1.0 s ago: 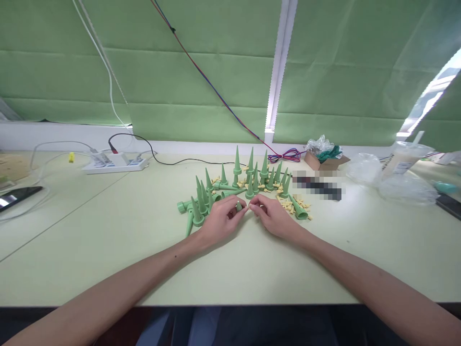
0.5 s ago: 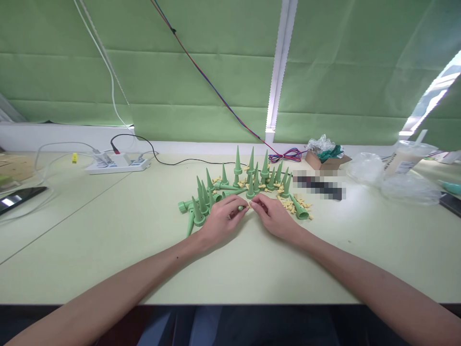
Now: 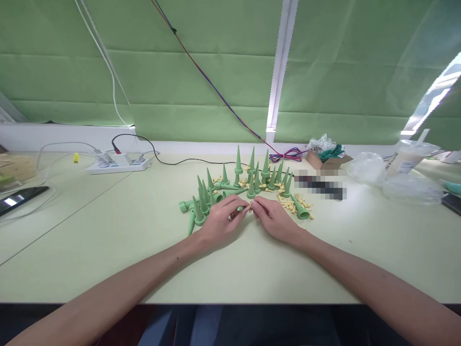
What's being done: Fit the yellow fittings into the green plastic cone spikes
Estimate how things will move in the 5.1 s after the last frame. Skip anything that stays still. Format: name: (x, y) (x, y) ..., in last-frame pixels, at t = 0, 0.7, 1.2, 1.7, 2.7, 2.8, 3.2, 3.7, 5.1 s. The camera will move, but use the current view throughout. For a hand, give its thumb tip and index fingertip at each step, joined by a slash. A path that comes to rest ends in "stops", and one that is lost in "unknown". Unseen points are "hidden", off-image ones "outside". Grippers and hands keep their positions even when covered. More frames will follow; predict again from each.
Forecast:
right hand: (253, 202)/(259, 216) (252, 204)/(259, 217) (252, 205)/(259, 217) (252, 204)/(250, 210) (254, 205)/(261, 216) (254, 204)/(261, 216) (253, 204)/(259, 215) (253, 205)/(261, 217) (247, 201)/(266, 215)

